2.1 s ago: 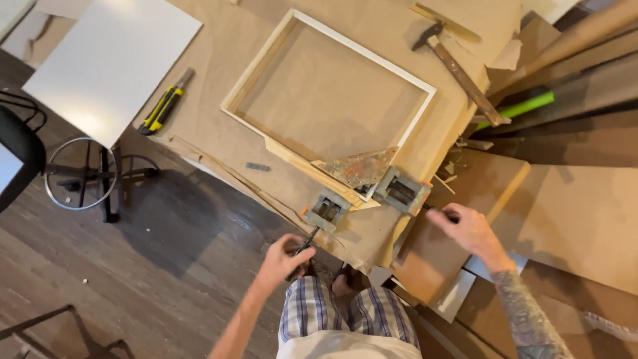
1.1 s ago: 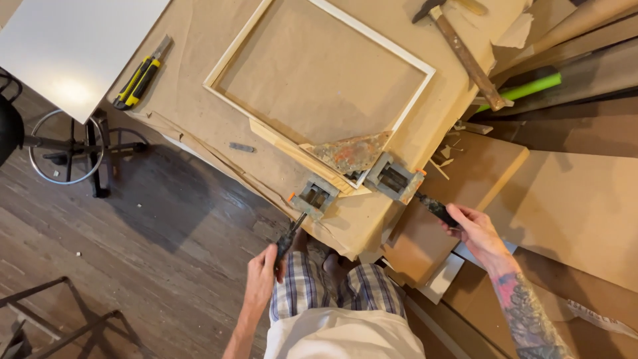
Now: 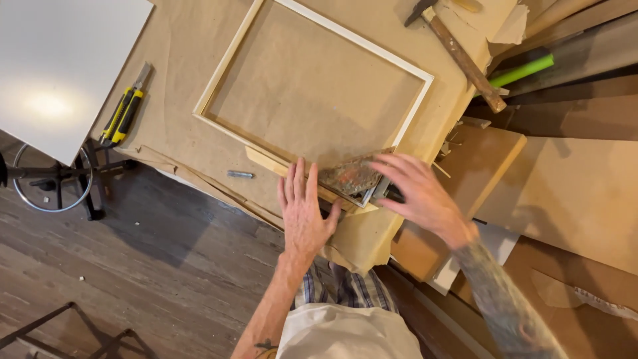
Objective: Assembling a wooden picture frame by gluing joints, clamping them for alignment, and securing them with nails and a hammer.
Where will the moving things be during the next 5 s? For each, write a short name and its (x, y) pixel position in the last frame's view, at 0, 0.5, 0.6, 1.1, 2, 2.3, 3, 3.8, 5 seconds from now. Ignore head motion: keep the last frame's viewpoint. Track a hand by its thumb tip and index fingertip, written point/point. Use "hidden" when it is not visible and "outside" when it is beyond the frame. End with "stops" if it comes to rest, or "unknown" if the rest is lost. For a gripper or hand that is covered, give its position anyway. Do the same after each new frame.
thin wooden picture frame: (314, 97) (314, 97) (314, 97) (313, 98) outside outside outside outside outside
mottled triangular stone slab: (354, 175) (360, 141) (353, 114) (356, 105) stops
left hand: (339, 202)/(316, 167) (336, 200)/(307, 159) (328, 196)/(320, 166) (330, 194)/(317, 180) unknown
right hand: (379, 203)/(371, 166) (379, 164)/(356, 124) (371, 139)/(351, 99) (399, 153)/(390, 145) unknown

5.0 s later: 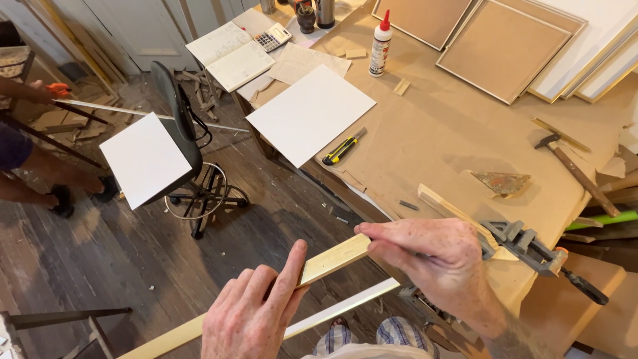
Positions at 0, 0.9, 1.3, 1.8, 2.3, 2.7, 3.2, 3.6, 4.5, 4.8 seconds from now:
thin wooden picture frame: (264, 314) (267, 316) (265, 314) (249, 299) (377, 143) (465, 103) (451, 114) (445, 121) (437, 129) (440, 125)
small grooved wood block: (402, 88) (402, 88) (402, 88) (402, 88) (402, 88) (402, 88) (402, 88) (402, 88) (388, 81) (387, 83)
left hand: (303, 281)/(299, 241) (306, 279)/(303, 242) (307, 283)/(305, 247) (308, 276)/(301, 234) (425, 220)/(430, 195) (456, 157)/(468, 159) (449, 156)/(460, 155) (432, 121)/(435, 116) (380, 89)/(390, 79) (371, 93)/(373, 78)
right hand: (373, 248)/(364, 231) (373, 236)/(369, 231) (365, 272)/(361, 234) (395, 266)/(406, 254) (481, 178)/(441, 193) (560, 115)/(551, 112) (525, 115)/(519, 113) (516, 113)/(510, 112) (507, 124)/(509, 126) (506, 121)/(509, 119)

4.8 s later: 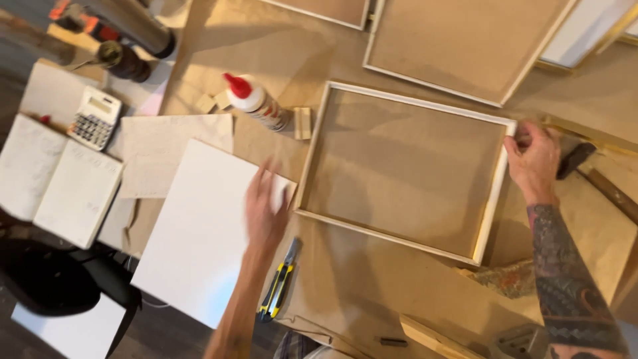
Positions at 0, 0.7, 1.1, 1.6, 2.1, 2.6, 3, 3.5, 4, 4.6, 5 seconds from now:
thin wooden picture frame: (405, 170) (401, 180) (401, 180) (401, 180) (401, 180) (401, 180) (401, 180) (400, 173) (397, 178) (476, 51) (483, 26)
white and brown backing board: (207, 229) (180, 256) (231, 287) (430, 178) (411, 173) (409, 172) (406, 172) (394, 171) (398, 178) (470, 59) (477, 36)
left hand: (281, 190)/(273, 169) (126, 317)/(127, 309) (58, 344)/(82, 283) (327, 183)/(321, 155) (316, 187)/(310, 160) (310, 187)/(308, 159) (306, 186)/(311, 158) (309, 184)/(309, 156) (318, 168)/(310, 148) (359, 48)/(349, 14) (372, 19)/outside
right hand: (506, 138)/(511, 128) (212, 177)/(226, 166) (385, 311)/(386, 259) (534, 197)/(540, 197) (506, 186)/(508, 185) (502, 185)/(504, 184) (493, 193)/(507, 186) (483, 202)/(502, 189) (485, 202)/(496, 191) (573, 104)/(612, 82) (581, 64)/(616, 38)

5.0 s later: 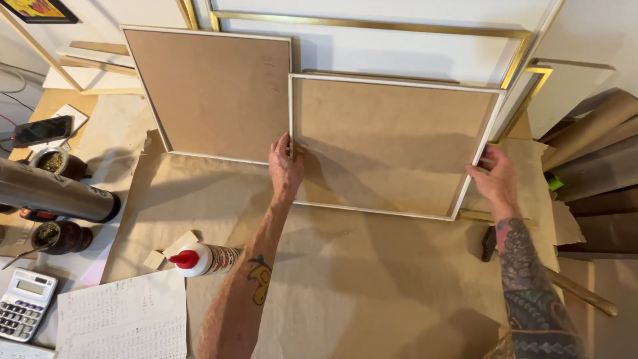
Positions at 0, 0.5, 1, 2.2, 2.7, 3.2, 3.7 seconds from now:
thin wooden picture frame: (387, 148) (385, 147) (381, 148) (380, 126) stops
white and brown backing board: (387, 148) (384, 148) (380, 149) (380, 127) stops
left hand: (299, 158)/(288, 134) (296, 154)/(290, 131) (309, 176)/(283, 152) (322, 189)/(291, 153) (316, 207)/(293, 178) (374, 343)/(376, 335) outside
right hand: (464, 170)/(479, 149) (464, 165)/(477, 143) (460, 167)/(478, 145) (455, 180)/(474, 150) (461, 183)/(479, 163) (450, 233)/(443, 230) (382, 334)/(387, 358)

